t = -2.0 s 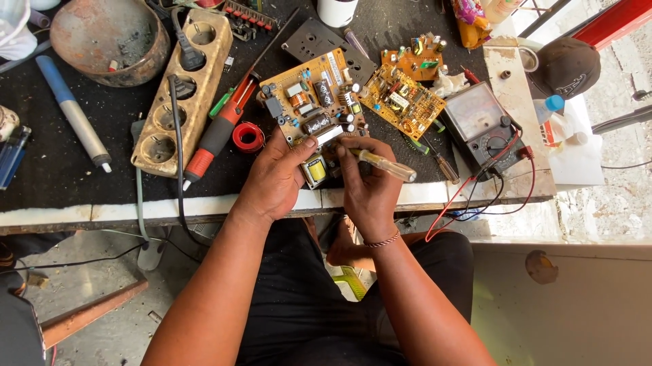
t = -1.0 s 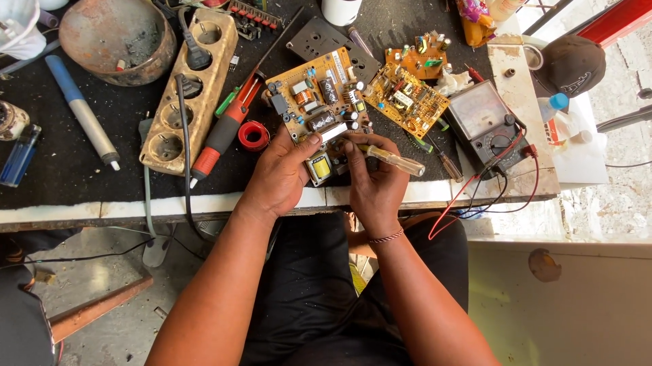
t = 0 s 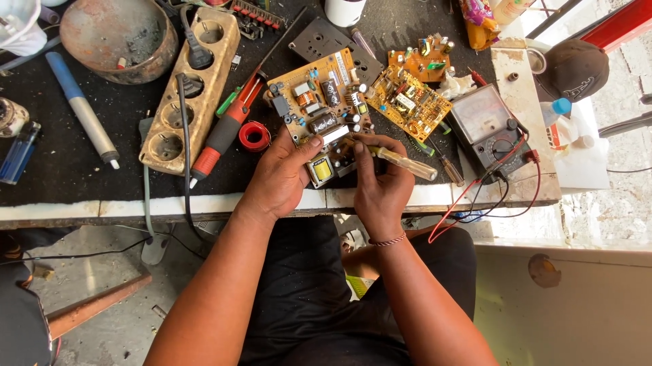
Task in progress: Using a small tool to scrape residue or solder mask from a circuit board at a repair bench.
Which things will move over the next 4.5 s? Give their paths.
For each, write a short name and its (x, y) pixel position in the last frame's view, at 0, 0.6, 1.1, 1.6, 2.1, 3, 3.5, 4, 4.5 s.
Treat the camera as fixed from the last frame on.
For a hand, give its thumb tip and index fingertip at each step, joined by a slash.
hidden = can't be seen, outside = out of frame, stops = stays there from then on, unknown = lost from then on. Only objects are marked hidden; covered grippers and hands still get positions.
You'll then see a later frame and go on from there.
small screwdriver with clear yellowish handle: (399, 161) (394, 165) (395, 164) (398, 164) (396, 163) (379, 175) (375, 177) (376, 174) (370, 178)
right hand: (360, 144)/(363, 142) (356, 147)/(360, 144) (354, 147)/(358, 144) (360, 148)/(365, 145) (360, 147)/(364, 145) (341, 157)/(345, 153) (343, 154)/(344, 148) (341, 153)/(346, 147) (337, 157)/(339, 152)

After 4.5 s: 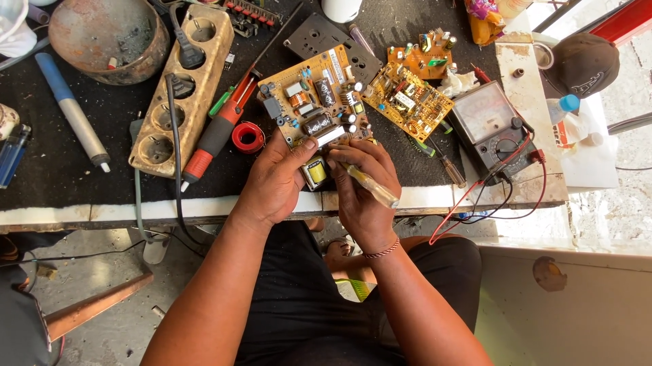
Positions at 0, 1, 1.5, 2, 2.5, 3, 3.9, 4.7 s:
small screwdriver with clear yellowish handle: (366, 181) (366, 183) (365, 182) (370, 176) (373, 176) (366, 178) (377, 167) (366, 183)

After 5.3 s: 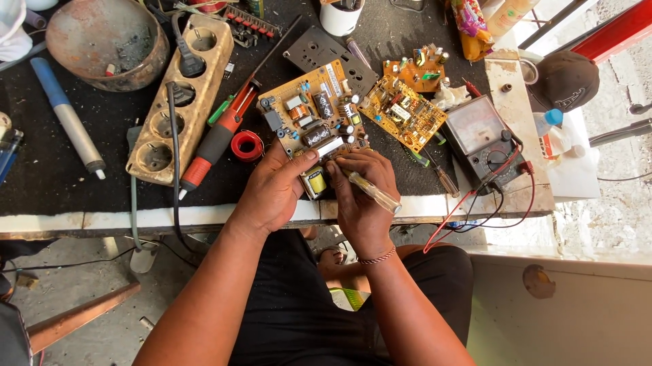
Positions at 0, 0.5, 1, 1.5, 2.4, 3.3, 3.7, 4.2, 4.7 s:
right hand: (329, 164)/(338, 162) (334, 164)/(345, 166) (333, 164)/(343, 166) (329, 166)/(339, 169) (331, 164)/(342, 167) (342, 161)/(351, 164) stops

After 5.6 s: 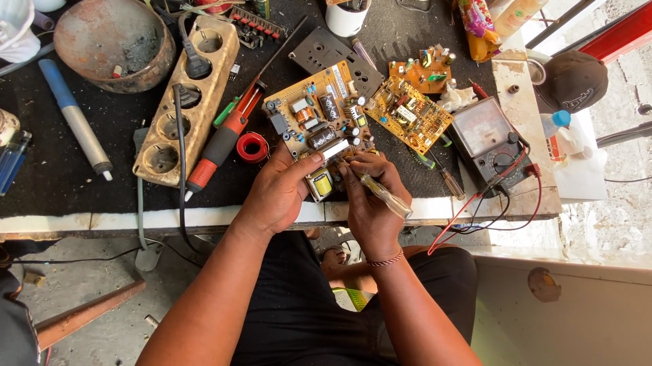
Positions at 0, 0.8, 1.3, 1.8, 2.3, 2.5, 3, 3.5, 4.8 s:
small screwdriver with clear yellowish handle: (380, 191) (428, 181) (432, 184) (410, 188) (401, 186) (403, 187) (401, 191) (410, 212) (399, 207)
left hand: (320, 156)/(314, 125) (318, 155)/(313, 125) (315, 159)/(315, 127) (318, 157)/(316, 129) (328, 161)/(326, 134) (328, 159)/(325, 133) (328, 158)/(321, 132) (322, 151)/(317, 127) (329, 159)/(324, 132)
right hand: (345, 165)/(354, 167) (396, 162)/(409, 162) (402, 170)/(411, 170) (370, 173)/(385, 170) (364, 173)/(375, 173) (365, 173)/(376, 171) (365, 177)/(373, 175) (367, 196)/(378, 193) (361, 192)/(369, 190)

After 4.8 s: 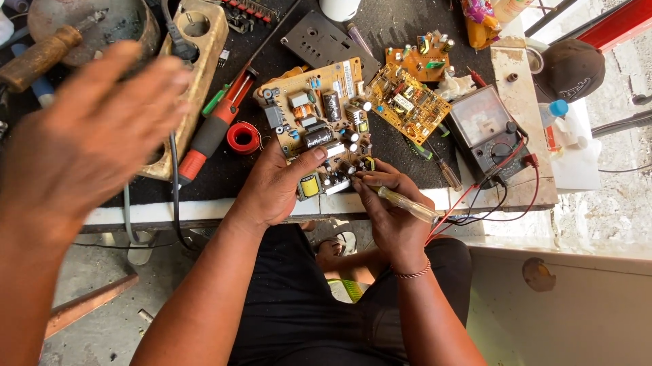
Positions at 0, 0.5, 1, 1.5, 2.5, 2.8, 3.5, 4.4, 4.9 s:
small screwdriver with clear yellowish handle: (395, 199) (399, 199) (396, 199) (397, 200) (397, 199) (398, 199) (397, 201) (401, 197) (411, 193)
right hand: (356, 183)/(364, 182) (358, 182)/(367, 181) (356, 182)/(366, 181) (356, 183)/(366, 182) (354, 183)/(365, 182) (358, 182)/(367, 182) (356, 184)/(366, 183) (360, 180)/(370, 181) (370, 177)/(382, 177)

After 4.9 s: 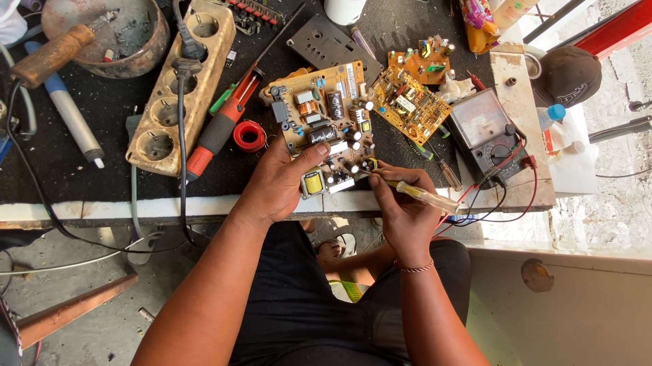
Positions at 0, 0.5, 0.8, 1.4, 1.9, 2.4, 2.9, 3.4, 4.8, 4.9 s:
small screwdriver with clear yellowish handle: (414, 192) (397, 206) (392, 201) (378, 201) (376, 194) (378, 192) (381, 185) (379, 187) stops
right hand: (373, 176)/(385, 176) (359, 192)/(371, 188) (352, 186)/(360, 181) (343, 184)/(345, 178) (345, 181)/(344, 172) (344, 180)/(343, 175) (348, 177)/(346, 172) (345, 178)/(344, 172) stops

